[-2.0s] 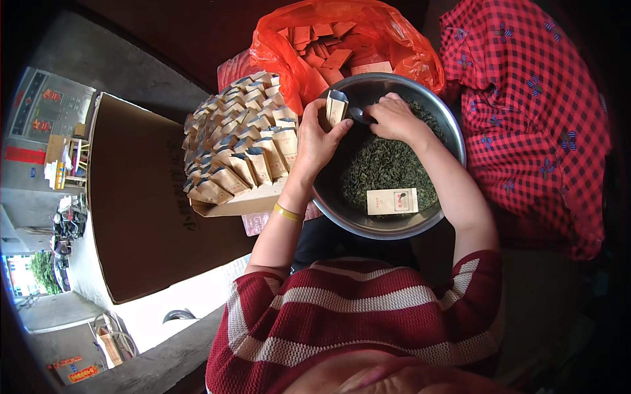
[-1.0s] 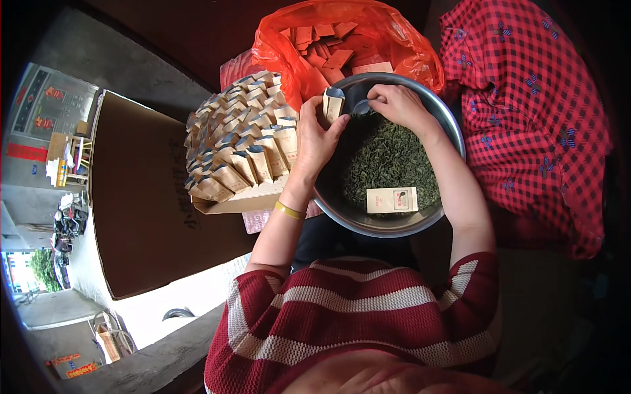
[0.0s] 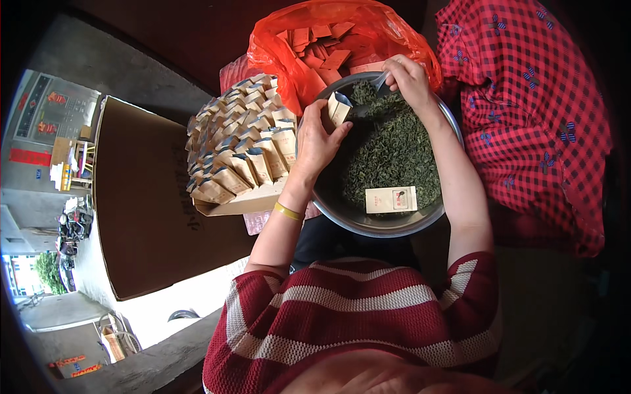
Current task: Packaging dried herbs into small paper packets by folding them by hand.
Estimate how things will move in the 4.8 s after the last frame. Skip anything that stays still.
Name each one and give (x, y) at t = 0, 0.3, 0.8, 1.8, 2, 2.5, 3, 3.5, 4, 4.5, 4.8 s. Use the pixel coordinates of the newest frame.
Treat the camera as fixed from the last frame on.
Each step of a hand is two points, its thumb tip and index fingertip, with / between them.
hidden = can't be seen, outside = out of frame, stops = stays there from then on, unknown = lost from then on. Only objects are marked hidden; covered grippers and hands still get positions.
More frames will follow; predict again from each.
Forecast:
clear plastic spoon: (378, 86) (354, 98) (370, 94) (348, 102) (368, 91) (371, 112) (357, 93) (367, 95) (368, 112) (364, 86) (362, 88)
right hand: (386, 62)/(382, 70) (360, 86)/(361, 83) (377, 72)/(381, 72) (361, 86)/(363, 86) (377, 73)/(379, 73) (365, 93)/(367, 98) (371, 73)/(369, 77) (376, 74)/(380, 75) (366, 85)/(368, 97) (379, 63)/(373, 72) (348, 105)/(350, 99)

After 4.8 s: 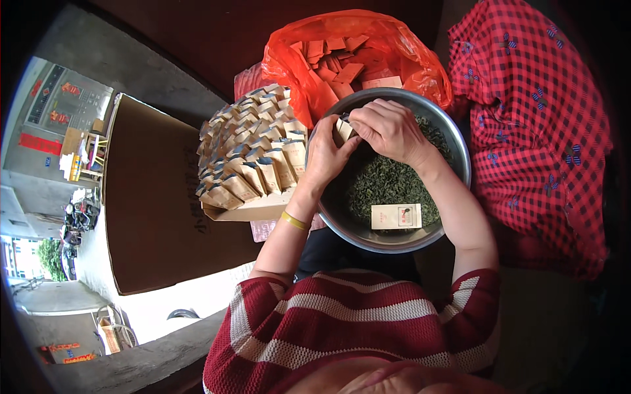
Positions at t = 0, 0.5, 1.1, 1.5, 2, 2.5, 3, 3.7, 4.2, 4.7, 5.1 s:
kraft paper packet: (343, 130) (345, 128) (350, 132) (357, 137) (363, 132) (363, 132) (357, 128) (353, 141) (354, 140) (355, 145) (357, 148)
left hand: (357, 139)/(338, 117) (357, 138)/(337, 116) (367, 144)/(344, 113) (369, 151)/(366, 141) (367, 145)/(359, 144) (367, 146)/(359, 144) (363, 142)/(358, 136) (352, 124)/(352, 120) (350, 131)/(349, 129) (350, 132)/(346, 126) (353, 133)/(348, 134)
right hand: (356, 119)/(359, 114) (378, 95)/(381, 93) (369, 129)/(366, 122) (371, 141)/(365, 129) (370, 132)/(378, 118) (372, 131)/(381, 119) (375, 122)/(382, 114) (362, 133)/(364, 126) (359, 134)/(362, 127) (356, 135)/(362, 129) (355, 127)/(362, 125)

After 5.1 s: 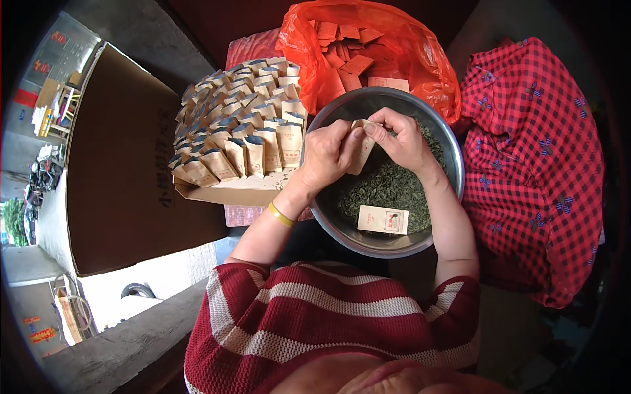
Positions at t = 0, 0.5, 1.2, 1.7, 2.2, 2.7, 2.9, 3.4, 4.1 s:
kraft paper packet: (361, 148) (373, 122) (358, 139) (345, 139) (361, 139) (358, 151) (358, 153) (354, 154) (271, 136)
left hand: (360, 131)/(354, 131) (355, 123)/(360, 132) (352, 128)/(354, 129) (338, 120)/(344, 126) (349, 131)/(354, 124) (354, 137)/(347, 145) (353, 139)/(346, 145) (355, 148)/(354, 152) (264, 139)/(261, 131)
right hand: (366, 127)/(370, 126) (389, 105)/(390, 108) (371, 119)/(375, 121) (378, 117)/(367, 105) (368, 127)/(366, 121) (364, 127)/(370, 124) (362, 126)/(369, 123) (358, 137)/(362, 132) (386, 122)/(380, 108)

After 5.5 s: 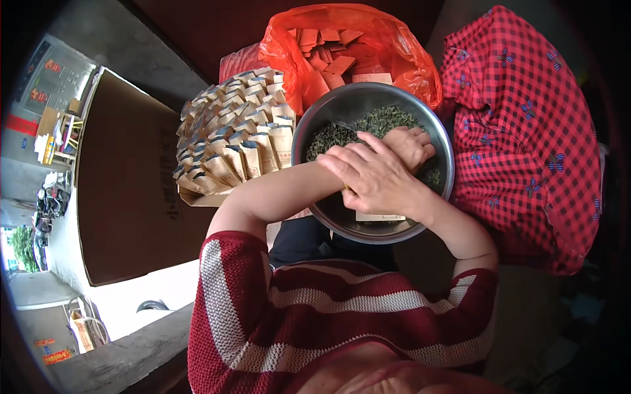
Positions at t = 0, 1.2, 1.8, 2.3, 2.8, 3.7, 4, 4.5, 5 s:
stack of empty kraft packets: hidden hidden hidden hidden hidden (375, 58) (391, 182) (389, 189) (382, 190)
left hand: (421, 159)/(422, 152) (379, 97)/(376, 91) (360, 67)/(348, 45) (332, 46)/(312, 36) (298, 51)/(292, 43) (353, 66)/(374, 56) (363, 180)/(384, 175) (359, 210)/(376, 193) (331, 89)/(321, 66)
right hand: (344, 191)/(321, 158) (342, 162)/(319, 127) (375, 136)/(374, 118) (384, 141)/(382, 124) (381, 144)/(379, 129) (393, 118)/(394, 109) (403, 107)/(402, 100) (402, 108)/(401, 101) (400, 116)/(399, 109)

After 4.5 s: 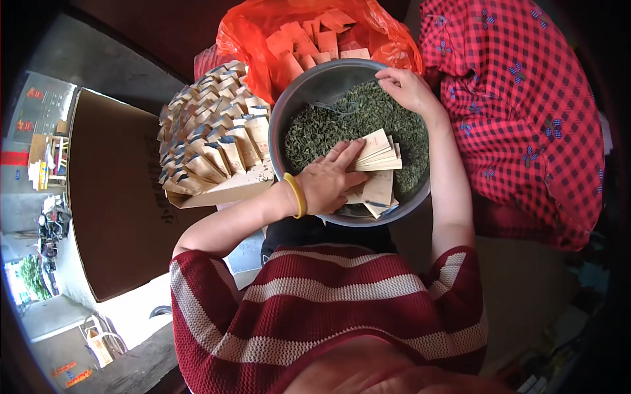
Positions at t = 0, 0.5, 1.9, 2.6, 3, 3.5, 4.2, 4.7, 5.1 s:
clear plastic spoon: (330, 108) (330, 108) (330, 108) (341, 109) (331, 86) (340, 93) (354, 106) (348, 111) (348, 112)
kraft paper packet: hidden hidden (354, 141) (365, 142) (345, 108) (330, 103) (333, 82) (338, 90) (338, 91)
left hand: (347, 194)/(364, 174) (310, 73)/(297, 51) (348, 152)/(341, 136) (343, 150)/(353, 135) (327, 112)/(333, 104) (321, 97)/(308, 77) (342, 100)/(322, 64) (340, 108)/(327, 71) (340, 107)/(330, 73)
right hand: (383, 84)/(383, 77) (382, 92)/(381, 85) (405, 147)/(402, 145) (356, 107)/(353, 101) (350, 85)/(344, 84) (331, 104)/(326, 97) (342, 79)/(333, 79) (344, 82)/(338, 82) (349, 83)/(340, 84)

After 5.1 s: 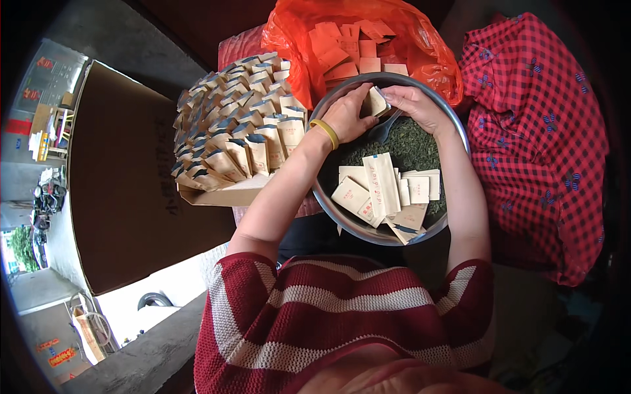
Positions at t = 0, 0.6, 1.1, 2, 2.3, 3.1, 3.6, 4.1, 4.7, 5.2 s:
clear plastic spoon: (385, 127) (391, 128) hidden hidden hidden (382, 100) (395, 95) (410, 88) (386, 98) hidden
kraft paper packet: (375, 102) (383, 107) (377, 105) (383, 114) (370, 98) (369, 97) (368, 93) (375, 104) stops
left hand: (375, 120)/(368, 83) (378, 123)/(375, 92) (378, 121)/(371, 86) (379, 130)/(382, 100) (376, 110)/(370, 84) (375, 109)/(371, 80) (376, 103)/(368, 75) (377, 121)/(368, 86) (376, 119)/(367, 89) (376, 115)/(366, 88)
right hand: (387, 97)/(376, 95) (384, 104)/(387, 107) (385, 96)/(381, 101) (384, 113)/(387, 112) (395, 112)/(395, 109) (390, 97)/(390, 92) (388, 91)/(387, 98) (416, 65)/(412, 76) (389, 88)/(393, 84) (397, 89)/(402, 88)

